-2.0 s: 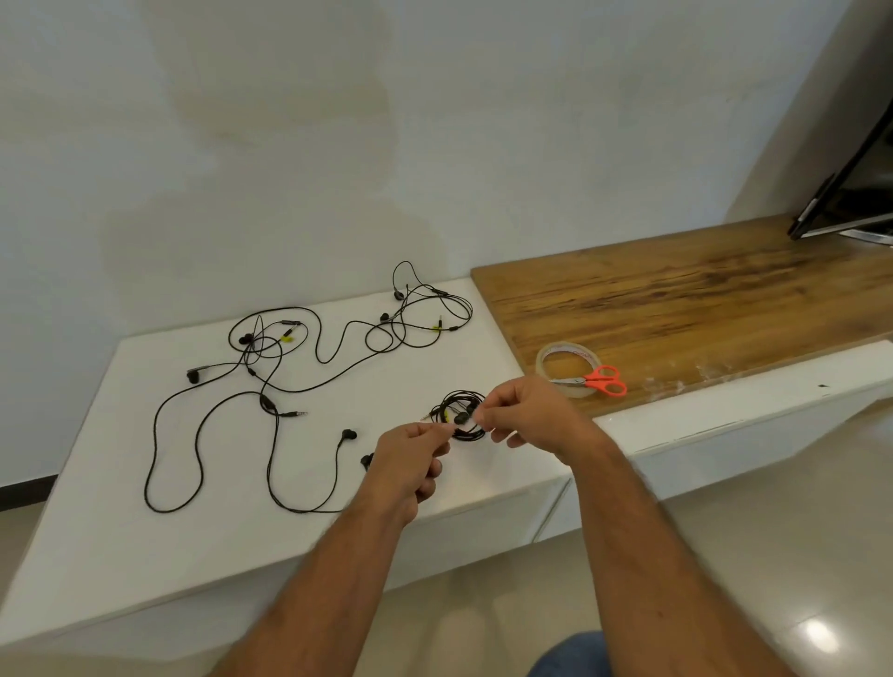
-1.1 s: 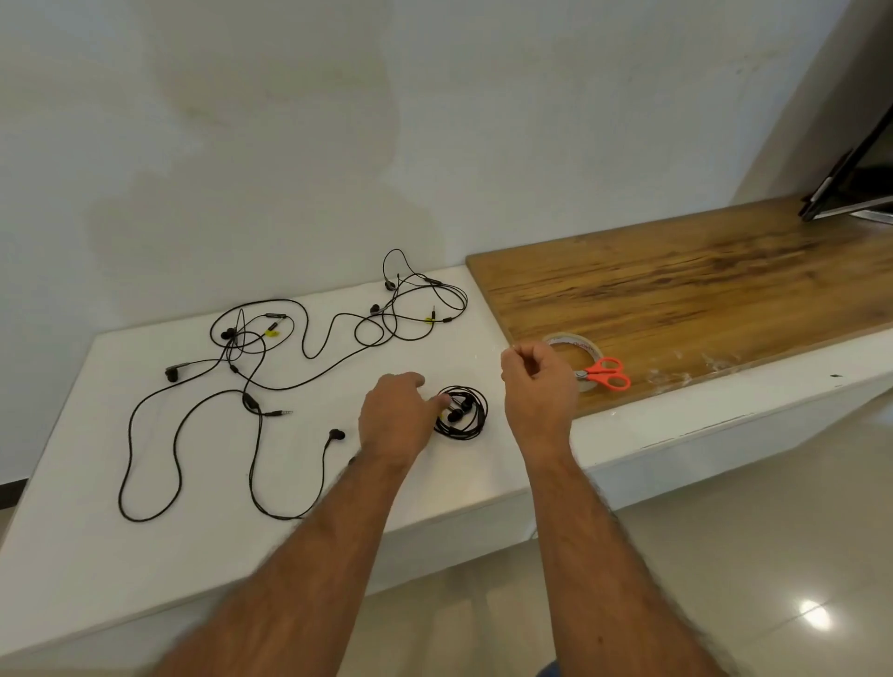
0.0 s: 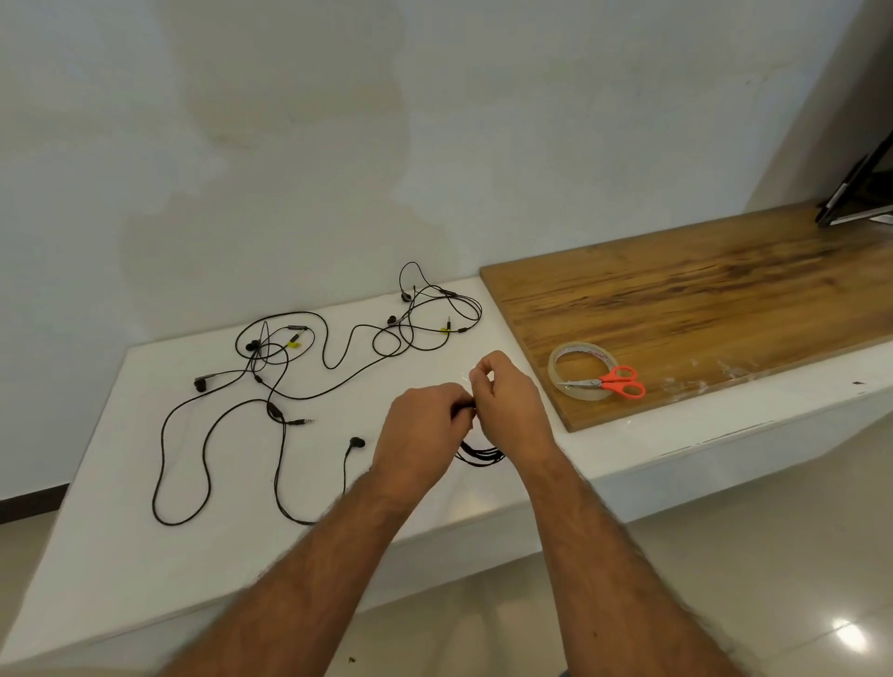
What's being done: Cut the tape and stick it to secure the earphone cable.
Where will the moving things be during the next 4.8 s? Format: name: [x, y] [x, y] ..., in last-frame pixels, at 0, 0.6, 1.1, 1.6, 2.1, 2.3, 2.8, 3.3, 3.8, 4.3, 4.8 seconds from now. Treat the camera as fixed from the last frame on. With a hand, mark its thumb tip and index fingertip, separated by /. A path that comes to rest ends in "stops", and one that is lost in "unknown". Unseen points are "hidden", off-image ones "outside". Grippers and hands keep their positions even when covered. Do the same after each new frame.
black earphones with yellow tag: [476, 438] [418, 465] [373, 457] [365, 457] [365, 463] [365, 462] [361, 465] [354, 465] [355, 470] [372, 479] [384, 471]
left hand: [471, 400]/[478, 403] [415, 425]/[427, 456] [366, 411]/[380, 444] [361, 409]/[373, 440] [366, 413]/[373, 447] [366, 407]/[374, 443] [364, 408]/[384, 432] [360, 409]/[376, 431] [363, 418]/[380, 434] [381, 431]/[397, 446] [398, 432]/[410, 441]
right hand: [477, 369]/[475, 378] [428, 370]/[427, 379] [396, 372]/[393, 382] [407, 382]/[410, 389] [386, 434]/[387, 434] [382, 428]/[385, 423] [375, 417]/[380, 420] [376, 423]/[376, 422] [379, 420]/[378, 426] [395, 422]/[398, 432] [404, 439]/[413, 429]

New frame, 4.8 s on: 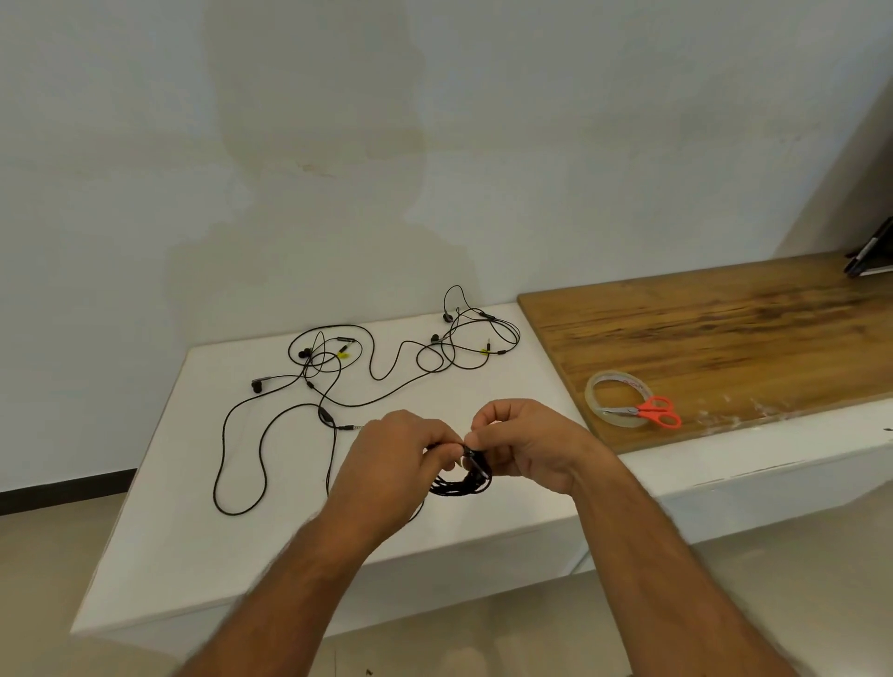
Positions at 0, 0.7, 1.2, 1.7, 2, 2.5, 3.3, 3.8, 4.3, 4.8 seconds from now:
black earphones with yellow tag: [459, 472] [471, 471] [462, 459] [449, 457] [450, 460] [451, 471] [451, 474] [454, 473] [465, 477] [518, 446]
left hand: [461, 440]/[470, 450] [480, 451]/[480, 453] [461, 437]/[464, 445] [450, 429]/[454, 438] [453, 424]/[451, 425] [440, 428]/[442, 459] [436, 430]/[445, 444] [444, 435]/[453, 449] [452, 436]/[463, 451] [392, 407]/[398, 412]
right hand: [463, 447]/[474, 439] [471, 446]/[486, 427] [490, 400]/[499, 394] [462, 440]/[444, 426] [461, 440]/[444, 437] [456, 440]/[438, 437] [445, 432]/[431, 427] [451, 442]/[440, 416] [463, 443]/[455, 439] [527, 420]/[522, 420]

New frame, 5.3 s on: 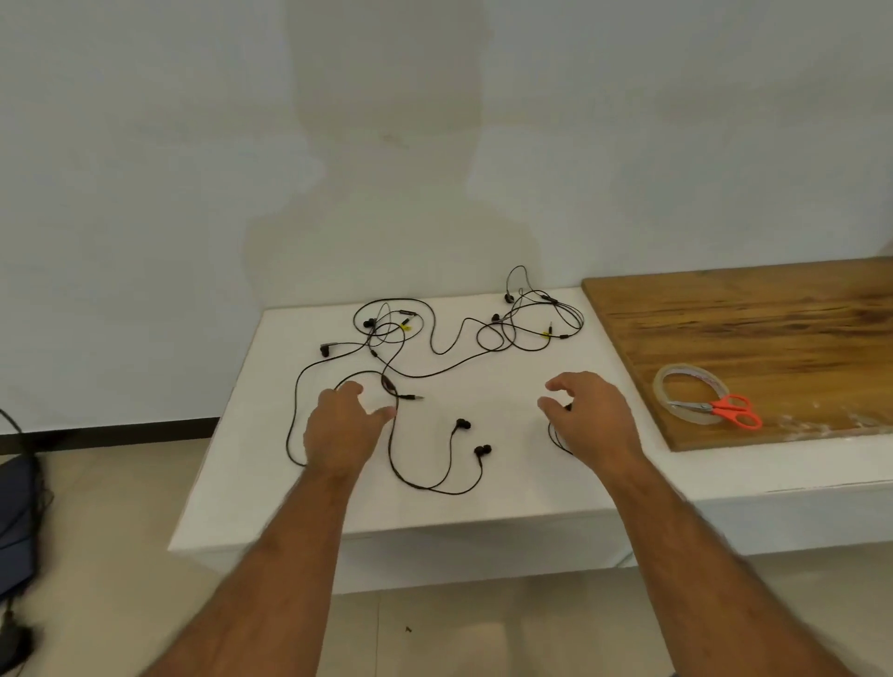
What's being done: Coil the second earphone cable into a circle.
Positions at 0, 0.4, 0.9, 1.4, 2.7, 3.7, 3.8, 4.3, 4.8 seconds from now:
plain black earphones: [366, 391] [363, 402] [387, 385] [368, 358] hidden hidden hidden hidden hidden
left hand: [393, 406]/[358, 391] [344, 434]/[340, 440] [340, 362]/[352, 378] [387, 301]/[393, 310] unknown
right hand: [542, 396]/[547, 382] [472, 441]/[474, 423] [436, 454]/[440, 435] [394, 319]/[411, 291] unknown

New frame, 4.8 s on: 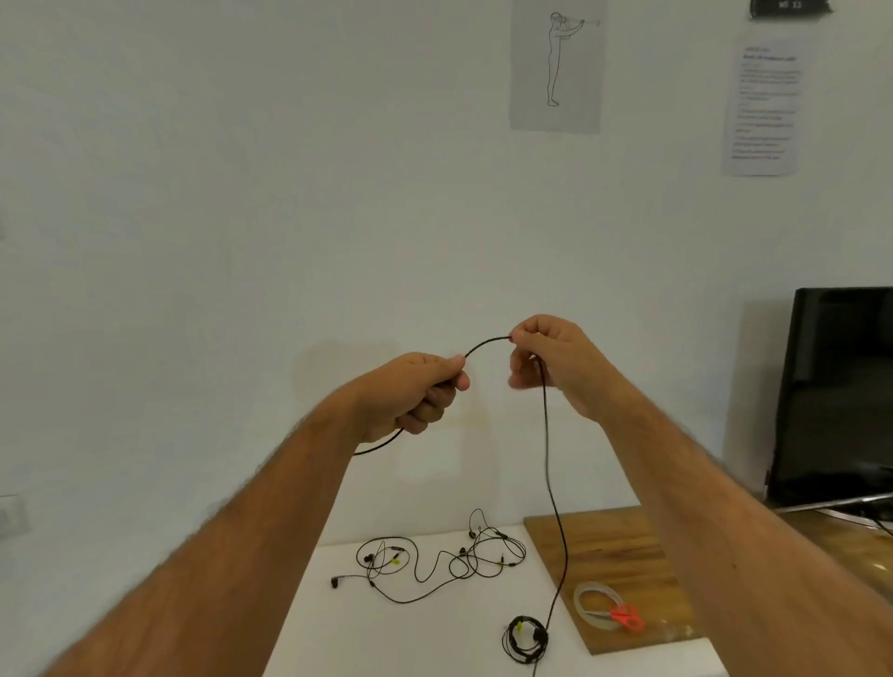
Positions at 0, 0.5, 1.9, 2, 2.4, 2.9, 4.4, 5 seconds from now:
plain black earphones: [495, 339] [482, 349] [491, 392] [492, 402] [514, 461] [488, 492] [513, 549] [485, 543]
left hand: [460, 355]/[458, 388] [452, 367]/[463, 400] [484, 376]/[512, 415] [493, 387]/[522, 420] [518, 399]/[537, 434] [504, 425]/[529, 426] [518, 471]/[544, 480] [487, 475]/[501, 479]
right hand: [513, 334]/[510, 344] [501, 336]/[504, 344] [494, 375]/[484, 372] [496, 378]/[487, 375] [512, 441]/[512, 449] [494, 545]/[471, 546] [503, 533]/[496, 543] [510, 567]/[499, 563]

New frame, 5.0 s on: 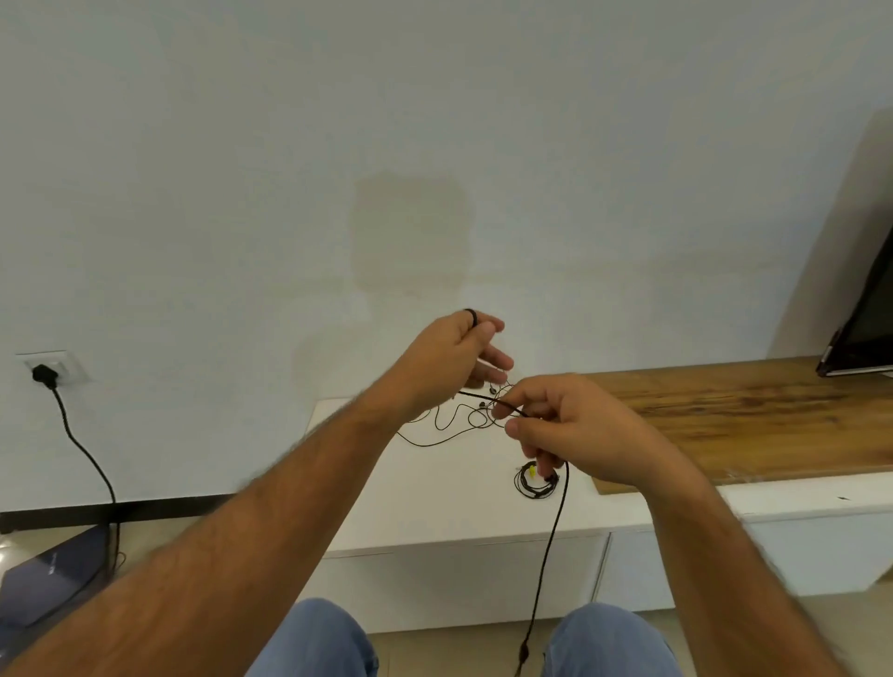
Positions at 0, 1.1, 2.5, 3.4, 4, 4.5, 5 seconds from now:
plain black earphones: [481, 395] [497, 356] [508, 375] [501, 407] [519, 395] [494, 360] [482, 398]
left hand: [488, 323]/[506, 328] [508, 292]/[537, 301] [503, 294]/[537, 318] [524, 359]/[531, 409] [540, 338]/[545, 364] [492, 294]/[534, 307] [499, 341]/[519, 368]
right hand: [507, 419]/[495, 415] [496, 397]/[475, 400] [507, 384]/[500, 401] [534, 376]/[532, 374] [523, 375]/[512, 387] [496, 415]/[481, 430] [504, 419]/[502, 430]

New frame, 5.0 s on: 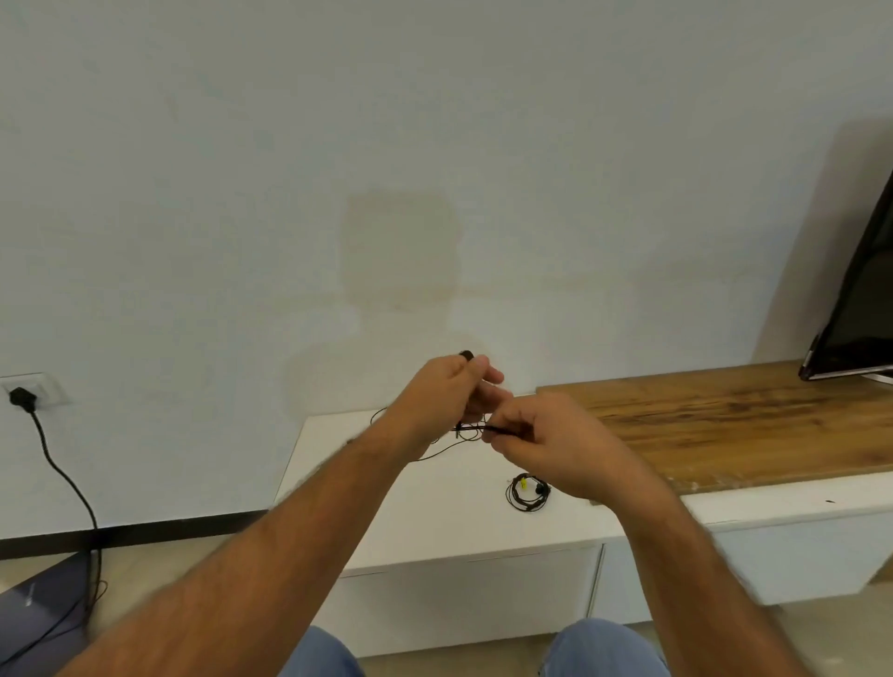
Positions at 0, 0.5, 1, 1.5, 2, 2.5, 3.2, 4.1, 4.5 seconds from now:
plain black earphones: [467, 413] [467, 446] [462, 449] [453, 438] [438, 478] [422, 489] [421, 502] stops
left hand: [483, 356]/[504, 382] [498, 368]/[502, 450] [500, 383]/[462, 434] [471, 366]/[442, 419] [440, 412]/[442, 460] [411, 475]/[414, 477] [412, 492]/[412, 494] [413, 483]/[408, 488] [411, 468]/[411, 476]
right hand: [490, 434]/[488, 446] [501, 419]/[490, 426] [503, 421]/[486, 419] [480, 417]/[465, 399] [455, 456]/[440, 453] [439, 479]/[433, 481] [433, 487]/[429, 498] [451, 482]/[457, 494] [451, 476]/[450, 492]

